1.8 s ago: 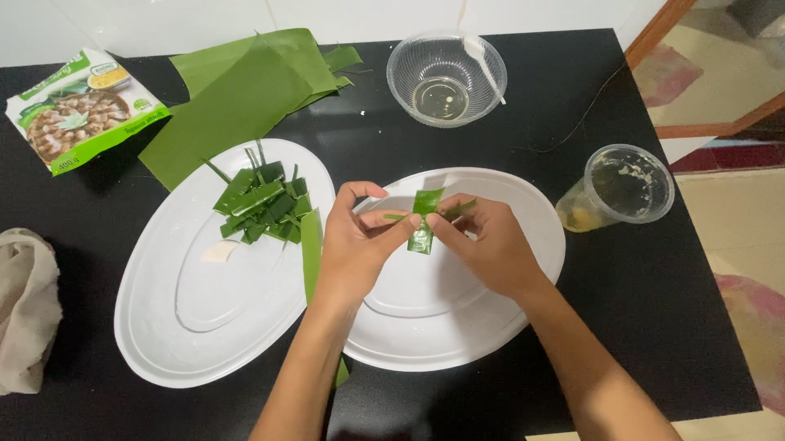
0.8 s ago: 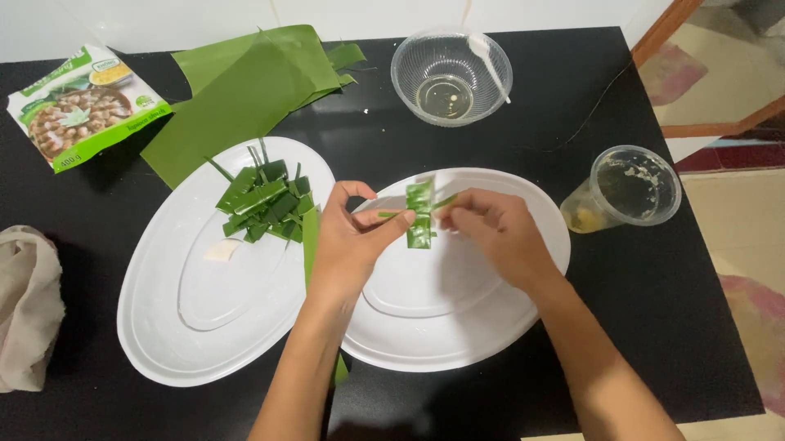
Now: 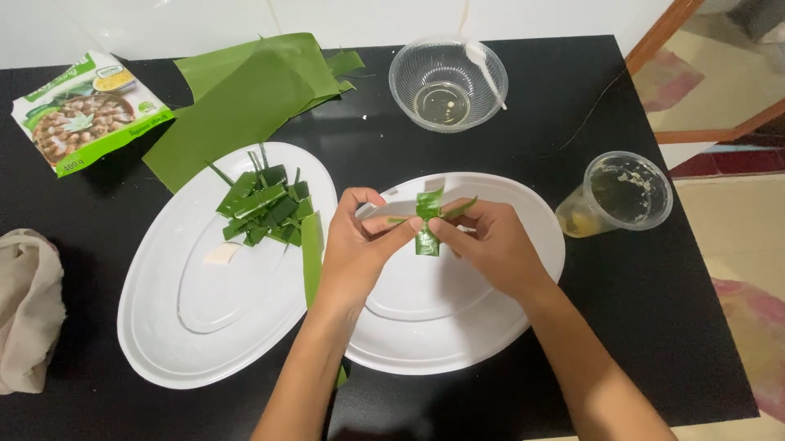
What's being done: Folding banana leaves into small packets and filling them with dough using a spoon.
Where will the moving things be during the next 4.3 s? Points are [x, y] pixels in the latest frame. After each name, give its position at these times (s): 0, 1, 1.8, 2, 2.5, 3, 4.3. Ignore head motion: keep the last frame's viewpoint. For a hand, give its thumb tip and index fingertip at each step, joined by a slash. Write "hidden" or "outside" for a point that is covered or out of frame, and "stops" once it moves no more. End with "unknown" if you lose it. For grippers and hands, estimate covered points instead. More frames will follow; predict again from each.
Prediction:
small folded banana leaf packet: [428, 223] [261, 192] [270, 205] stops
large banana leaf sheet: [229, 119] [229, 119] [229, 119] [229, 119] [228, 87] [199, 92] outside
large banana leaf sheet: [228, 64] [228, 64] [228, 64] [228, 64] [228, 64] [288, 46] [262, 10]
left hand: [420, 222]/[386, 204] [235, 203]/[238, 195] [257, 253]/[270, 210] [230, 164]/[231, 139] [214, 116]/[205, 112] [264, 85]/[270, 78] outside/[175, 14]

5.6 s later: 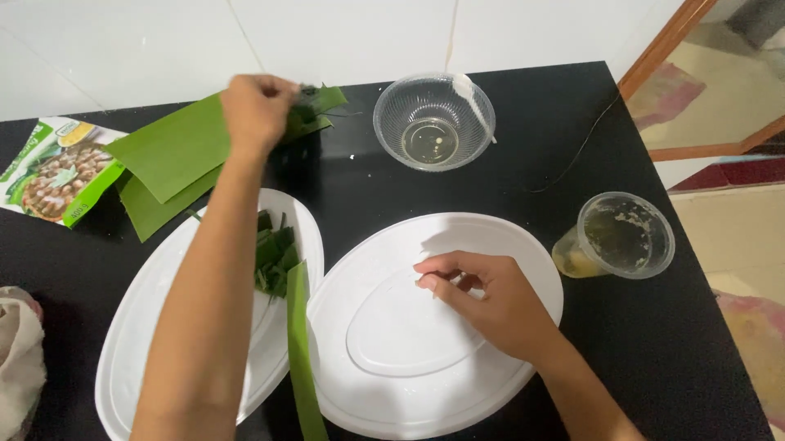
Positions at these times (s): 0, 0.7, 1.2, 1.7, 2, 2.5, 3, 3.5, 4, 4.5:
long rectangular banana leaf piece: [298, 108] [360, 218] [411, 258] [419, 320] [437, 367] [438, 387] [428, 399] [432, 403] [450, 383] [450, 356]
left hand: [297, 90]/[300, 93] [252, 143]/[262, 155] [347, 253]/[176, 191] [429, 303]/[440, 330] [436, 300]/[449, 301] [428, 292]/[433, 287] [420, 292]/[429, 297] [427, 298]/[438, 299] [425, 291]/[429, 284] [407, 281]/[398, 243]
right hand: [427, 281]/[414, 272] [461, 264]/[455, 205] [501, 285]/[484, 235] [486, 259]/[470, 251] [459, 274]/[452, 277] [445, 281]/[435, 274] [436, 288]/[429, 276] [434, 289]/[433, 277] [451, 273]/[446, 262] [442, 264]/[441, 269]

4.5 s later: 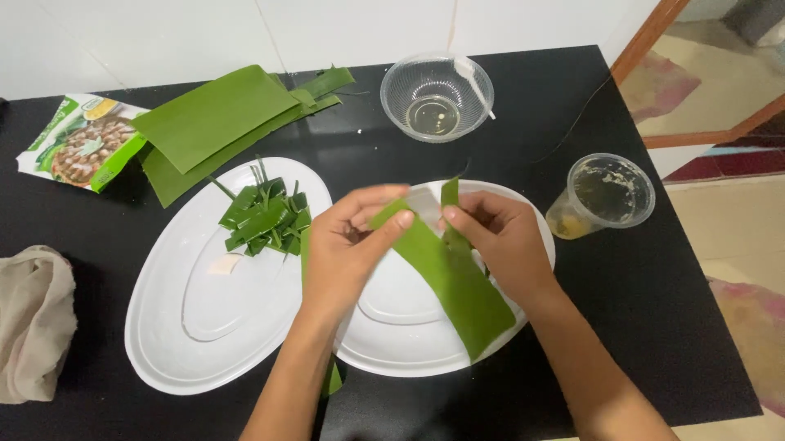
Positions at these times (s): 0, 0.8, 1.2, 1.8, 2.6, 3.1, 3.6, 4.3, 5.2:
long rectangular banana leaf piece: [449, 279] [72, 307] [291, 234] [413, 242] [428, 257] [421, 251] [425, 247] [424, 246] [433, 257]
narrow banana leaf strip: [456, 239] [476, 275] [362, 317] [394, 332] stops
left hand: [412, 217]/[403, 186] [51, 214]/[36, 207] [254, 175]/[248, 179] [411, 218]/[413, 213] [423, 223]/[420, 207] [423, 222]/[407, 195] [426, 232]/[421, 226] [431, 239]/[423, 222] [432, 262]/[425, 235]
right hand: [442, 211]/[442, 217] [446, 216]/[434, 202] [364, 262]/[359, 236] [420, 230]/[420, 228] [445, 222]/[434, 212] [429, 227]/[429, 221] [437, 218]/[437, 217] [436, 223]/[438, 221] [454, 219]/[450, 216]

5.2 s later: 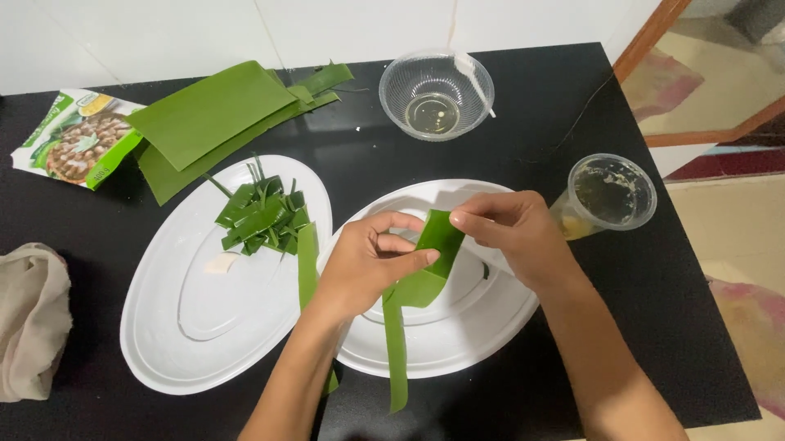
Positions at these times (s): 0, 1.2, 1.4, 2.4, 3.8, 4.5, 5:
long rectangular banana leaf piece: [432, 257] [432, 264] [432, 264] [415, 240] [420, 251] [426, 261] [429, 260]
left hand: [431, 262]/[424, 235] [439, 263]/[438, 250] [442, 268]/[440, 255] [394, 226]/[410, 225] [421, 233]/[417, 220] [409, 244]/[415, 237] [417, 244]/[419, 235]
right hand: [454, 218]/[450, 215] [452, 210]/[446, 207] [448, 215]/[446, 206] [441, 228]/[439, 213] [435, 227]/[431, 221] [434, 236]/[432, 227] [426, 233]/[423, 229]

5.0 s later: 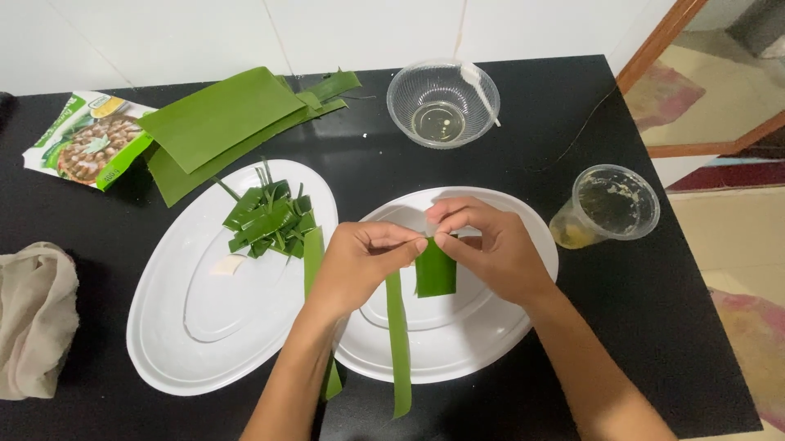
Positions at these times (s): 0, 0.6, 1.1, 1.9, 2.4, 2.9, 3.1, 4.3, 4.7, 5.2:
long rectangular banana leaf piece: [435, 266] [425, 265] [414, 242] [433, 260] [441, 259] [432, 239] [431, 253] [438, 286] [431, 278] [427, 257]
left hand: [424, 250]/[425, 241] [421, 243]/[425, 235] [397, 223]/[401, 219] [439, 267]/[429, 224] [440, 250]/[423, 203] [430, 244]/[430, 219] [435, 246]/[431, 230] [438, 251]/[440, 242] [430, 243]/[431, 236] [400, 227]/[405, 220]
right hand: [432, 239]/[430, 235] [439, 238]/[438, 236] [431, 268]/[428, 251] [449, 254]/[437, 215] [465, 215]/[485, 166] [449, 244]/[445, 215] [449, 240]/[444, 222] [444, 250]/[441, 237] [452, 244]/[450, 234] [478, 220]/[472, 211]

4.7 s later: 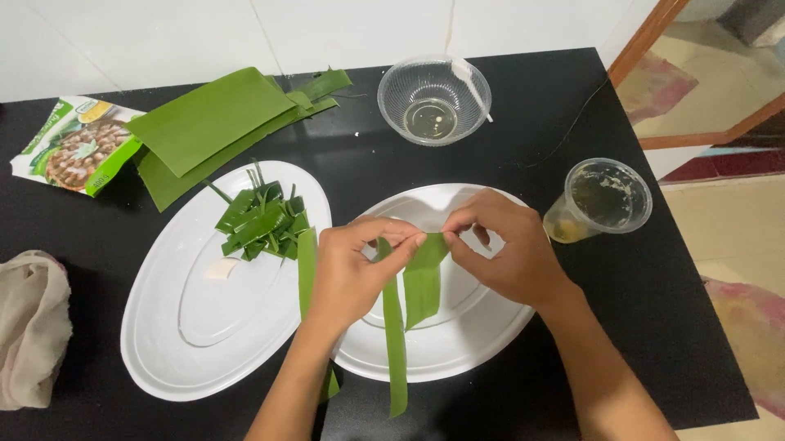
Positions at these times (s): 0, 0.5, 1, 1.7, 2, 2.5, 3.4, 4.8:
long rectangular banana leaf piece: [423, 277] [419, 256] [440, 261] [435, 234] [436, 237] [437, 245] [422, 238] [441, 243]
left hand: [422, 242]/[422, 235] [392, 226]/[396, 219] [423, 245]/[384, 209] [430, 248]/[437, 225] [431, 249]/[435, 231] [432, 252]/[440, 238] [395, 224]/[399, 222] [427, 248]/[435, 240]
right hand: [444, 242]/[442, 232] [469, 217]/[463, 208] [445, 249]/[448, 214] [445, 250]/[443, 220] [447, 249]/[443, 232] [447, 251]/[443, 239] [458, 234]/[453, 222] [454, 246]/[452, 239]

